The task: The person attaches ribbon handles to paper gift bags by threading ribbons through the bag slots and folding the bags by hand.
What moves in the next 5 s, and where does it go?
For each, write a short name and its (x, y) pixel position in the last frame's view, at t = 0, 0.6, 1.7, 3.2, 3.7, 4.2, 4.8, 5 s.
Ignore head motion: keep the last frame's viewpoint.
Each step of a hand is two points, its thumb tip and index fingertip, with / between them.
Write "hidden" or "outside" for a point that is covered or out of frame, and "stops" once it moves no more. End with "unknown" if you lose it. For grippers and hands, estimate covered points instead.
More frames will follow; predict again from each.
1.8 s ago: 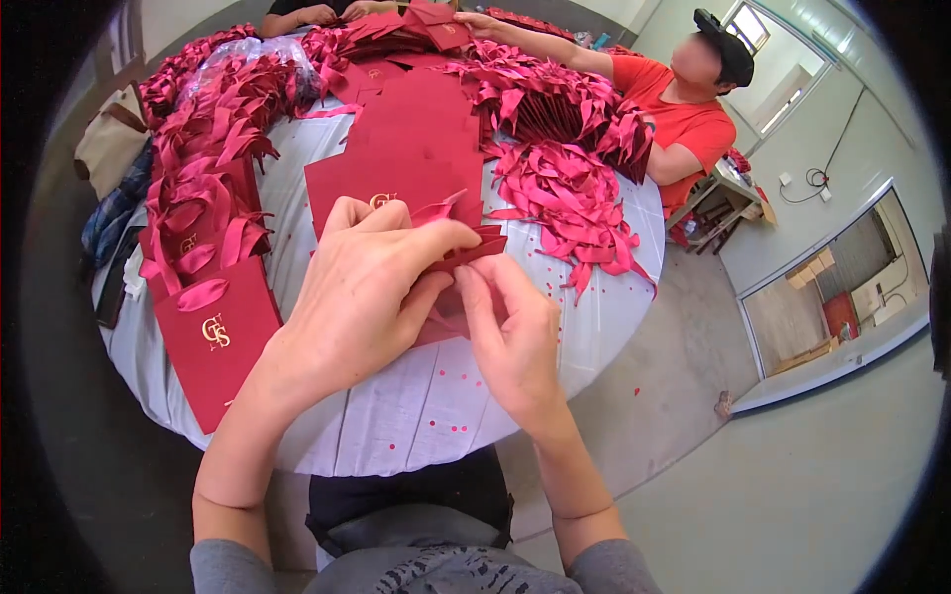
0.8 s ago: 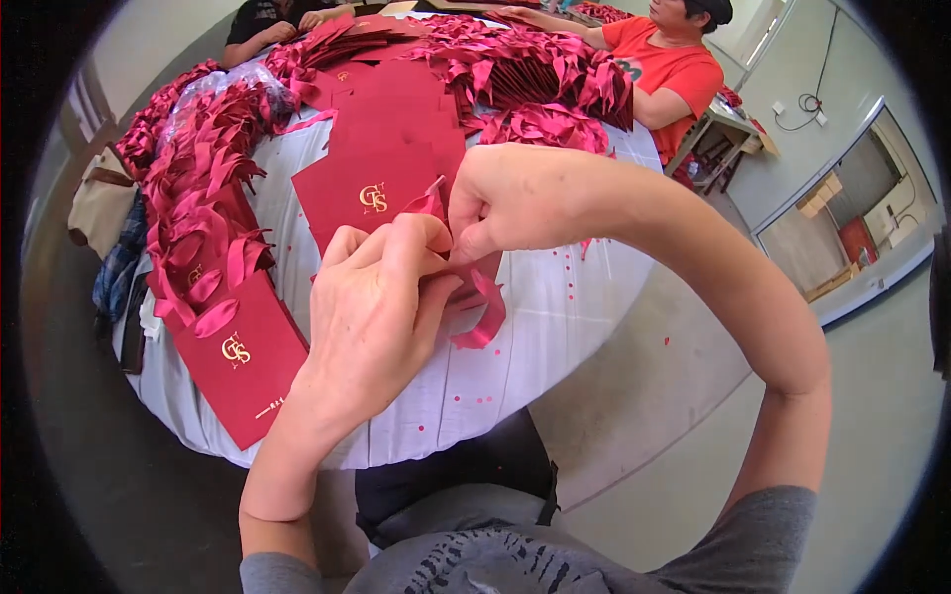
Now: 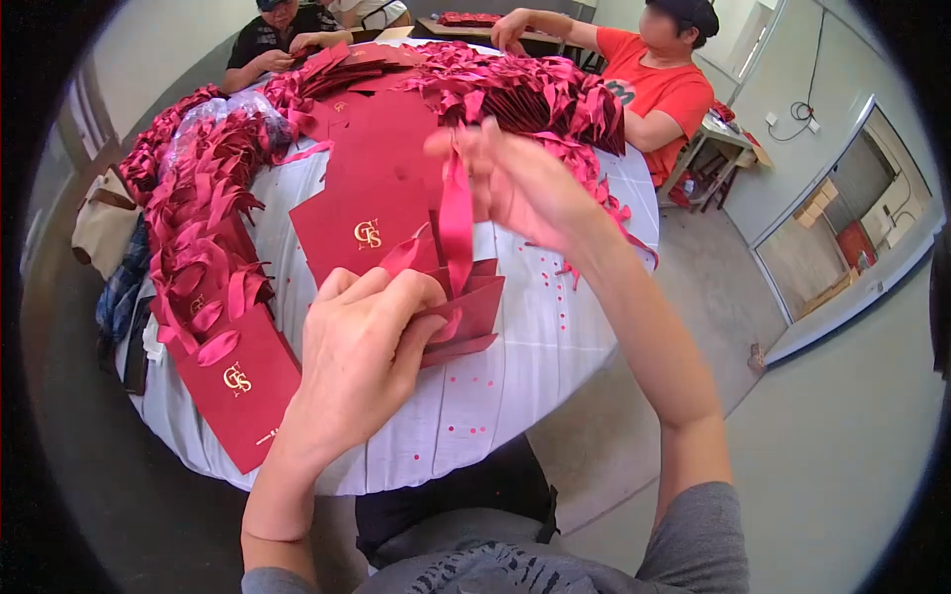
red paper gift bag with gold logo: (449, 309) (454, 313) (394, 321) (409, 355) (445, 377) (447, 408) stops
pink satin ribbon: (456, 230) (463, 219) (438, 270) (420, 278) (423, 283) (439, 304) (390, 337) (385, 324)
left hand: (427, 323)/(428, 308) (441, 328)/(431, 306) (405, 260)/(384, 273) (354, 241)/(354, 247) (400, 332)/(395, 312) (481, 456)/(472, 371) stops
right hand: (485, 126)/(433, 149) (450, 284)/(447, 257) (428, 232)/(445, 228) (433, 253)/(448, 256) (435, 278)/(449, 290) (426, 274)/(444, 286) (383, 309)/(423, 305) (369, 312)/(399, 307)

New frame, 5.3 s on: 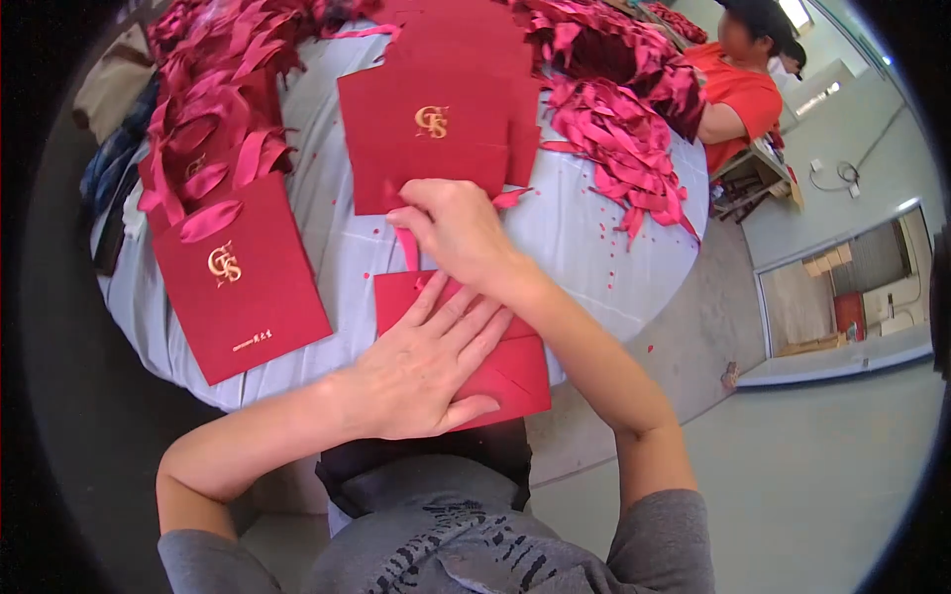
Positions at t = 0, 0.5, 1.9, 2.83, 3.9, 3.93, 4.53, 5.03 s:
red paper gift bag with gold logo: (473, 349) (473, 348) (385, 269) (480, 263) (480, 242) (481, 245) (467, 247) (509, 192)
pink satin ribbon: (407, 241) (488, 231) hidden (455, 156) (510, 129) (510, 130) (501, 128) (494, 119)
pink satin ribbon: hidden hidden (455, 187) (504, 212) (561, 236) (562, 236) (507, 232) (503, 243)
left hand: (495, 402)/(502, 311) (486, 424)/(502, 327) (350, 343)/(343, 301) (419, 224)/(459, 202) (425, 184)/(433, 178) (424, 186)/(433, 182) (418, 192)/(431, 188) (430, 221)/(435, 194)
right hand: (395, 213)/(417, 211) (609, 188)/(607, 175) (463, 237)/(461, 224) (531, 228)/(538, 208) (510, 213)/(515, 200) (504, 213)/(509, 203) (466, 215)/(478, 209) (468, 220)/(483, 214)

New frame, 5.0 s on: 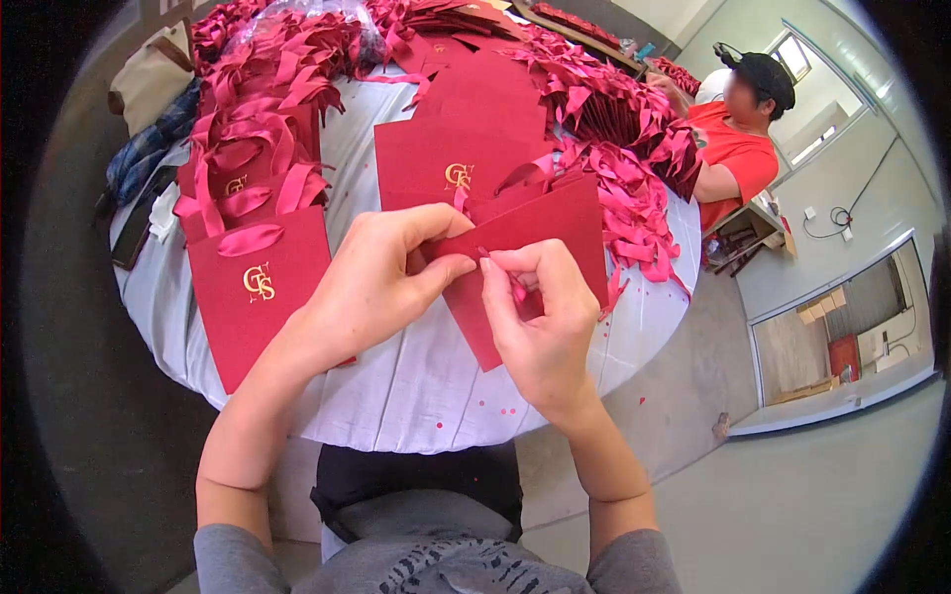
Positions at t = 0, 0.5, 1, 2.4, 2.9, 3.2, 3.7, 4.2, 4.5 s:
red paper gift bag with gold logo: (528, 245) (541, 228) (496, 270) (541, 281) (534, 279) (530, 280) (518, 262) (529, 265) (540, 261)
pink satin ribbon: (517, 178) (526, 175) (485, 209) (574, 228) (571, 230) (568, 224) (550, 199) stops
pink satin ribbon: (520, 290) (512, 294) hidden (483, 179) (473, 176) (473, 188) (484, 276) (535, 309) (568, 304)
left hand: (458, 265)/(463, 242) (462, 280)/(478, 243) (472, 298)/(498, 258) (477, 295)/(512, 269) (485, 289)/(509, 269) (484, 279)/(501, 261) (466, 256)/(482, 234) (494, 235)/(513, 224) (518, 236)/(541, 213)
right hand: (491, 267)/(505, 263) (487, 261)/(498, 265) (499, 286)/(520, 267) (487, 89)/(491, 110) (478, 86)/(476, 99) (507, 77)/(513, 83) (491, 308)/(513, 297) (600, 363)/(596, 355) (634, 344)/(642, 334)

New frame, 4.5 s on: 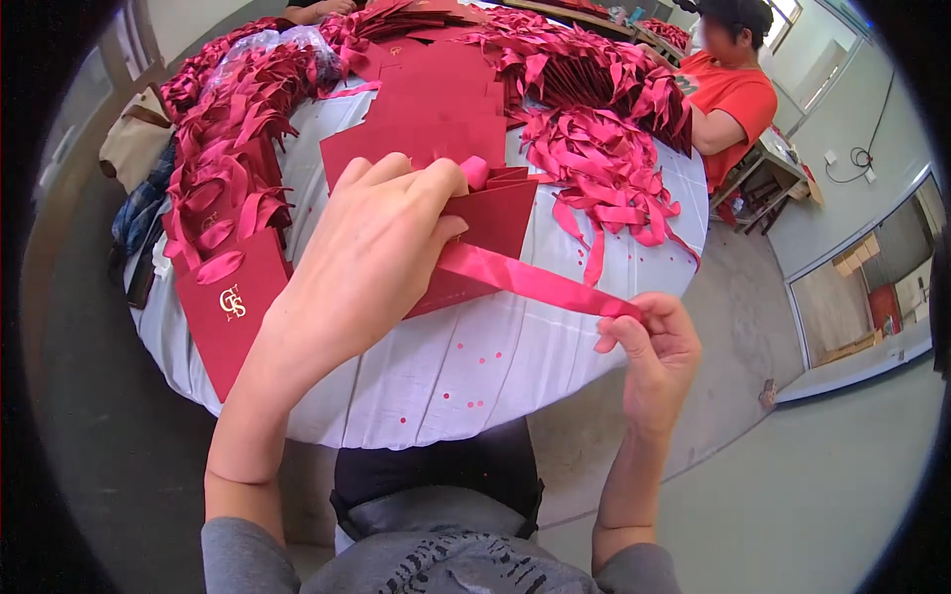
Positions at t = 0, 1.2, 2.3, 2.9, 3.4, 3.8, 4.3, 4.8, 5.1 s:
red paper gift bag with gold logo: (468, 241) (434, 262) (440, 264) (464, 263) (449, 259) (428, 256) (429, 258) (436, 262) (452, 265)
pink satin ribbon: (473, 172) (464, 173) (466, 177) (473, 176) (465, 172) (449, 161) (453, 162) (458, 167) (473, 179)
pink satin ribbon: (528, 282) (430, 277) (434, 271) (491, 229) (449, 282) (423, 268) (418, 267) (423, 270) (452, 289)
left hand: (439, 218)/(458, 189) (430, 216)/(446, 197) (415, 220)/(445, 200) (454, 239)/(473, 213) (433, 233)/(439, 209) (414, 208)/(424, 199) (416, 215)/(424, 208) (425, 225)/(435, 213) (440, 237)/(455, 213)
right hand: (611, 320)/(621, 306) (468, 249)/(471, 257) (473, 245)/(483, 260) (491, 249)/(499, 262) (488, 247)/(490, 267) (474, 248)/(477, 270) (462, 244)/(467, 258) (462, 242)/(467, 254) (478, 249)/(486, 263)

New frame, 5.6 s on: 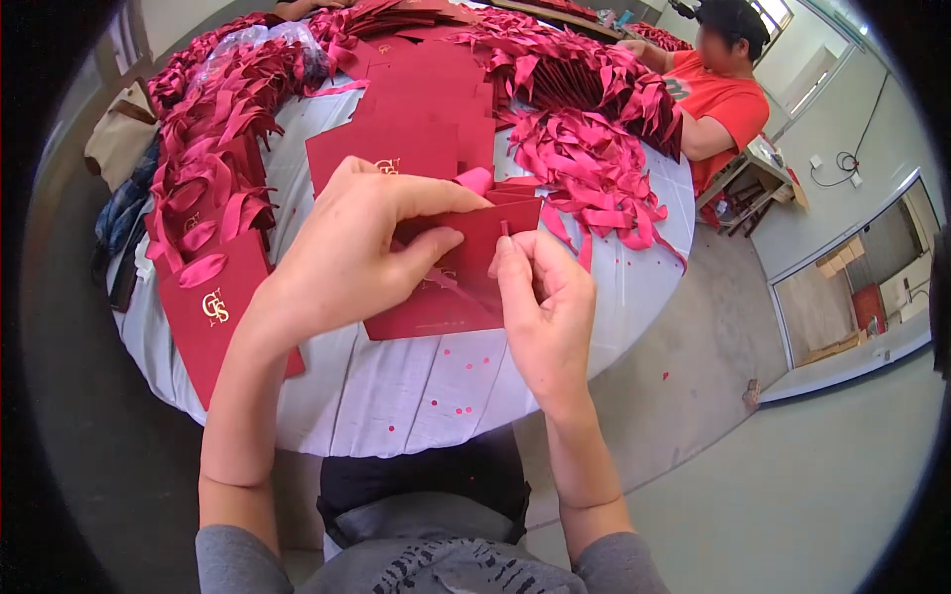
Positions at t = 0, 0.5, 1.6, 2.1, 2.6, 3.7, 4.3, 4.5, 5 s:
red paper gift bag with gold logo: (450, 270) (445, 276) (474, 282) (479, 284) (491, 284) (496, 301) (501, 282) stops
pink satin ribbon: (475, 181) (480, 182) (490, 196) (490, 193) (502, 202) hidden (497, 211) (490, 219) (481, 216)
pink satin ribbon: (449, 285) (438, 278) (525, 288) (530, 283) (506, 290) (492, 312) (530, 173) (536, 164) (513, 195)
left hand: (442, 242)/(467, 205) (460, 231)/(464, 211) (473, 254)/(493, 230) (477, 254)/(498, 231) (473, 268)/(492, 240) (465, 275)/(479, 256) (500, 292)/(491, 260) (498, 284)/(482, 265) (504, 281)/(482, 273)
right hand: (500, 244)/(503, 265) (491, 255)/(498, 273) (500, 262)/(503, 276) (499, 252)/(511, 262) (510, 257)/(537, 239) (474, 205)/(483, 204) (538, 168)/(506, 172) (512, 201)/(491, 196) (496, 221)/(508, 236)

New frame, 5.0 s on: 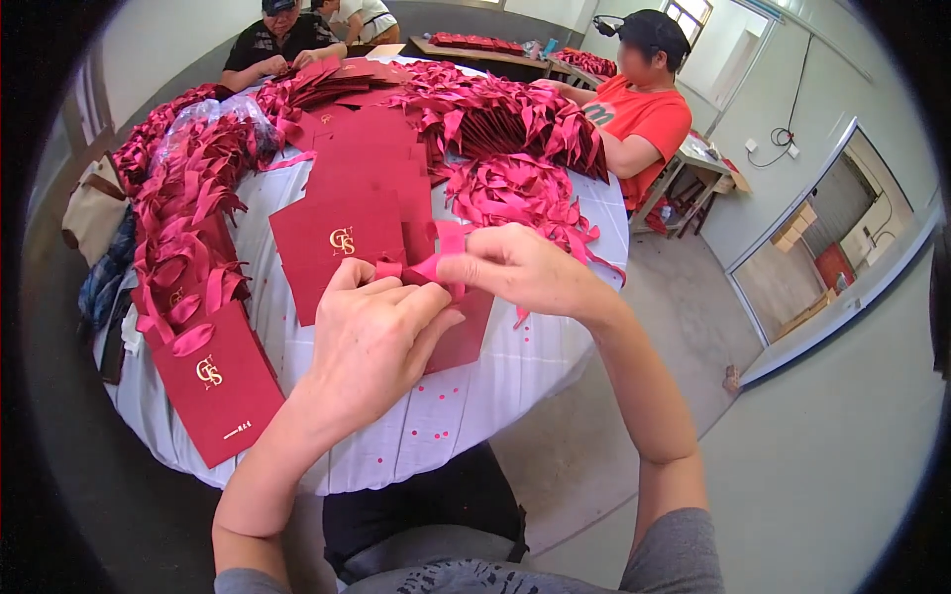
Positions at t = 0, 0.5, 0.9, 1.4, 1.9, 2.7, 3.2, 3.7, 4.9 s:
red paper gift bag with gold logo: (453, 324) (459, 318) (458, 321) (457, 332) (400, 337) (420, 350) (343, 388) (222, 369) (212, 286)
pink satin ribbon: (425, 267) (387, 263) (391, 276) (398, 282) (331, 280) (370, 285) hidden hidden hidden
pink satin ribbon: (450, 245) (455, 234) (484, 237) (491, 247) (407, 313) (424, 321) (343, 333) (208, 322) (200, 245)
stack of red gift bags with ribbon handles: (202, 353) (202, 353) (202, 353) (202, 353) (202, 353) (202, 353) (202, 353) (202, 353) (189, 239)
left hand: (452, 318)/(433, 314) (456, 325)/(432, 325) (458, 330)/(433, 331) (465, 336)/(430, 341) (283, 250)/(290, 241) (357, 297)/(379, 295) (288, 273)/(280, 200) (188, 364)/(107, 322) (199, 300)/(136, 259)
right hand: (438, 269)/(452, 280) (436, 244)/(429, 225) (466, 201)/(470, 199) (496, 181)/(475, 209) (455, 265)/(451, 257) (466, 287)/(463, 270) (416, 300)/(414, 282) (223, 287)/(222, 275) (213, 275)/(220, 247)

